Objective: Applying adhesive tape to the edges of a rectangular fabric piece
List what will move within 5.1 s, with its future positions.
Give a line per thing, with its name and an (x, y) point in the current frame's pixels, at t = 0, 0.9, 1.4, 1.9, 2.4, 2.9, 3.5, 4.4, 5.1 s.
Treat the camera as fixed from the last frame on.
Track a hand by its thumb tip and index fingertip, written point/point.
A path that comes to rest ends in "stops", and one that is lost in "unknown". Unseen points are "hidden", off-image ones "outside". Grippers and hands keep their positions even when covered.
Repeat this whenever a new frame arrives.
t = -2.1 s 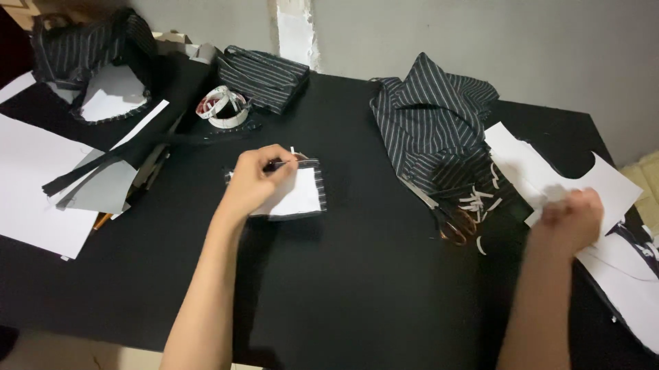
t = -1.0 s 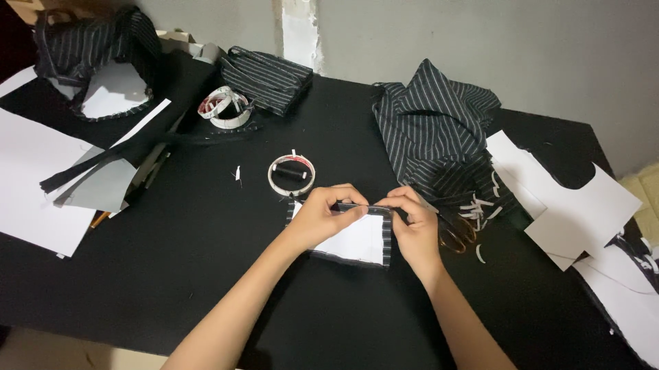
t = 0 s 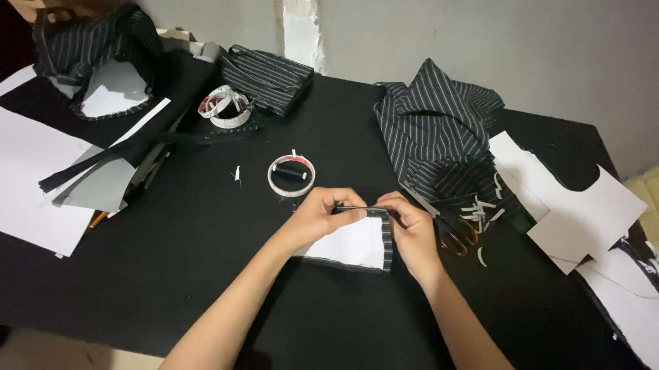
pinstriped fabric rectangle with white backing: (343, 236) (330, 229) (232, 187) (314, 201) (345, 228) (339, 221) (334, 207) (352, 210) (322, 210)
sewing needle with black thread: (369, 208) hidden hidden hidden (373, 204) (373, 203) (374, 200) (382, 208) hidden
left hand: (367, 220)/(369, 217) (359, 211)/(359, 210) (248, 148)/(246, 154) (330, 174)/(327, 172) (370, 208)/(368, 197) (368, 208)/(367, 201) (367, 202)/(368, 198) (374, 213)/(372, 216) (346, 190)/(346, 198)
right hand: (378, 212)/(372, 210) (375, 215)/(374, 214) (526, 179)/(526, 183) (413, 193)/(412, 189) (378, 210)/(375, 207) (379, 210)/(377, 209) (378, 210)/(378, 212) (399, 204)/(394, 205) (608, 213)/(600, 219)

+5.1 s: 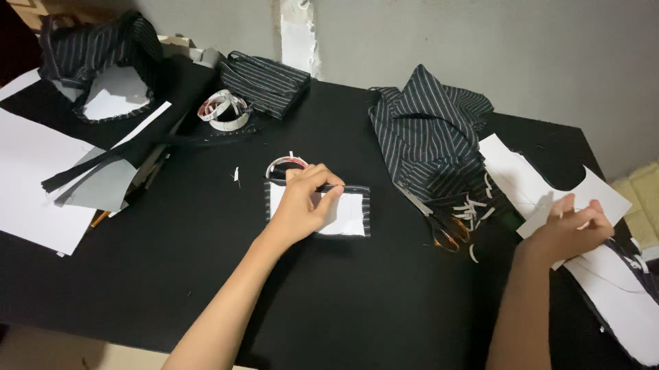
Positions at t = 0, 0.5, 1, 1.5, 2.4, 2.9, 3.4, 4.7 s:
pinstriped fabric rectangle with white backing: (318, 209) (310, 201) (330, 221) (337, 230) (343, 238) (338, 249) (328, 222) (330, 217)
left hand: (341, 189)/(341, 197) (330, 179)/(330, 186) (352, 201)/(355, 200) (359, 208)/(362, 209) (364, 214)/(367, 212) (367, 224)/(364, 227) (355, 204)/(355, 204) (352, 196)/(350, 199)
right hand: (591, 211)/(584, 216) (607, 234)/(605, 225) (458, 178)/(458, 179) (381, 208)/(373, 207) (381, 212)/(371, 208) (377, 216)/(372, 211) (383, 205)/(378, 207) (403, 201)/(390, 195)

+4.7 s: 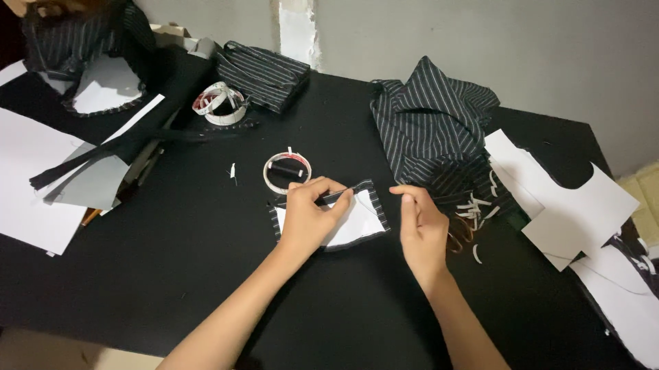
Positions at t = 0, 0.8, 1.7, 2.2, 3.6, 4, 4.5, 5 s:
pinstriped fabric rectangle with white backing: (328, 217) (315, 218) (327, 211) (337, 222) (328, 206) (260, 168) (346, 214) (327, 204)
sewing needle with black thread: hidden hidden hidden (368, 201) (363, 193) (254, 133) (376, 207) hidden
left hand: (352, 195)/(349, 198) (341, 201)/(341, 201) (350, 191)/(349, 184) (367, 205)/(364, 195) (360, 201)/(360, 201) (263, 143)/(264, 146) (372, 214)/(370, 214) (351, 194)/(352, 192)
right hand: (404, 200)/(390, 194) (422, 199)/(403, 194) (396, 197)/(393, 199) (373, 209)/(372, 207) (374, 207)/(367, 207) (387, 199)/(371, 190) (381, 202)/(373, 201) (487, 182)/(477, 178)

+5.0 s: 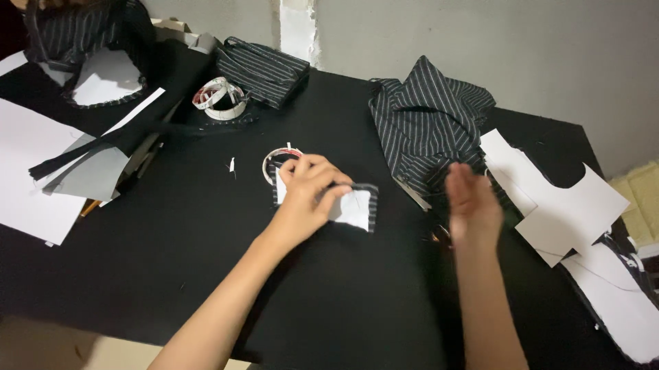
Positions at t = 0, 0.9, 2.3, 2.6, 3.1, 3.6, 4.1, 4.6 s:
pinstriped fabric rectangle with white backing: (325, 199) (336, 223) (340, 232) (339, 233) (348, 234) (347, 237) (329, 215) (236, 171)
left hand: (349, 189)/(350, 188) (358, 203)/(361, 203) (363, 212)/(367, 214) (365, 215)/(367, 217) (368, 215)/(370, 212) (369, 219)/(371, 216) (363, 204)/(362, 204) (259, 142)/(262, 144)
right hand: (482, 181)/(473, 176) (431, 178)/(431, 172) (377, 207)/(375, 209) (376, 208)/(374, 211) (379, 210)/(375, 207) (375, 211)/(374, 213) (365, 203)/(361, 202) (480, 181)/(478, 179)

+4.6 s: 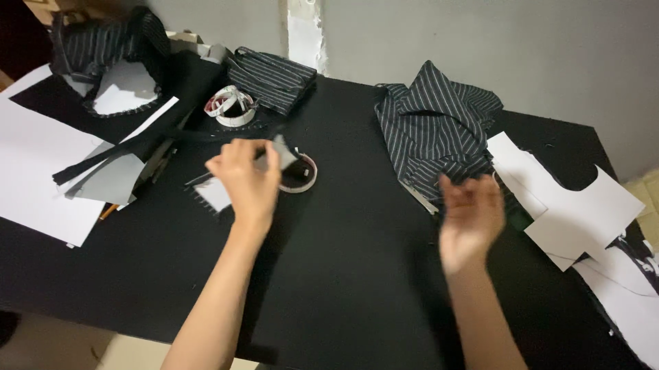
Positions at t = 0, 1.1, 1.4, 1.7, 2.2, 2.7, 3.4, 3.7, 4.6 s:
pinstriped fabric rectangle with white backing: (243, 177) (342, 214) (340, 211) (338, 203) (333, 201) (330, 193) (336, 209) (323, 200) (341, 229)
sewing needle with black thread: hidden (369, 199) (370, 199) (374, 203) (367, 198) (359, 183) hidden hidden hidden
left hand: (266, 148)/(268, 150) (366, 204)/(362, 196) (367, 203)/(366, 201) (370, 209)/(374, 211) (361, 199)/(361, 199) (352, 191)/(351, 193) (360, 199)/(362, 202) (342, 186)/(344, 192) (361, 206)/(364, 208)
right hand: (485, 185)/(482, 183) (374, 209)/(372, 204) (374, 210)/(372, 204) (377, 210)/(374, 207) (374, 212)/(372, 221) (417, 191)/(402, 192) (470, 188)/(458, 178) (556, 206)/(551, 187) (381, 212)/(368, 204)

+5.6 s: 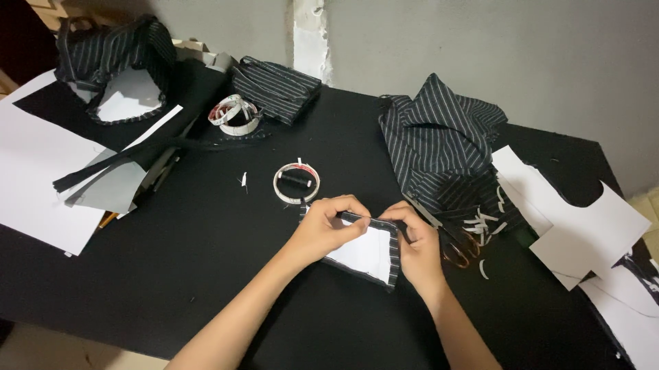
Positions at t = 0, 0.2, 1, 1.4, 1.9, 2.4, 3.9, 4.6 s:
pinstriped fabric rectangle with white backing: (351, 246) (351, 247) (354, 249) (356, 251) (359, 253) (338, 227) (348, 227) (341, 207)
left hand: (368, 228)/(371, 225) (369, 231)/(372, 227) (372, 226)/(373, 226) (373, 228)/(375, 223) (375, 229)/(376, 225) (367, 210)/(364, 212) (372, 214)/(369, 207) (372, 215)/(376, 219)
right hand: (387, 223)/(377, 223) (389, 222)/(380, 223) (390, 223)/(381, 227) (383, 220)/(377, 220) (388, 220)/(380, 223) (383, 213)/(384, 206) (380, 219)/(380, 213) (383, 218)/(381, 218)

